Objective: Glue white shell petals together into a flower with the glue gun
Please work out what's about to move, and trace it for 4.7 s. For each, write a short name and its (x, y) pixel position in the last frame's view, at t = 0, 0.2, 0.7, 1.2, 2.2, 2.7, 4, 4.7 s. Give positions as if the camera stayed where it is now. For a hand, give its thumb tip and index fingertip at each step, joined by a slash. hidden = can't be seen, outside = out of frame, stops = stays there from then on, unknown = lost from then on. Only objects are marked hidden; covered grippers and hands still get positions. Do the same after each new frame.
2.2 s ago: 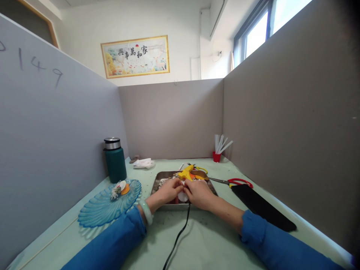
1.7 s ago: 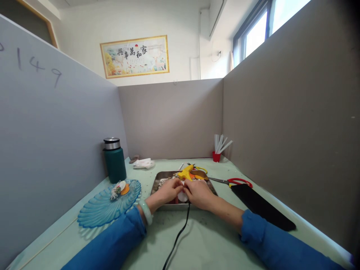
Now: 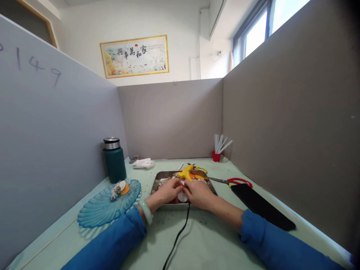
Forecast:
left hand: (182, 187)/(183, 189) (182, 187)/(183, 188) (182, 186)/(183, 188) (184, 185)/(184, 185) (185, 182)/(183, 184) stops

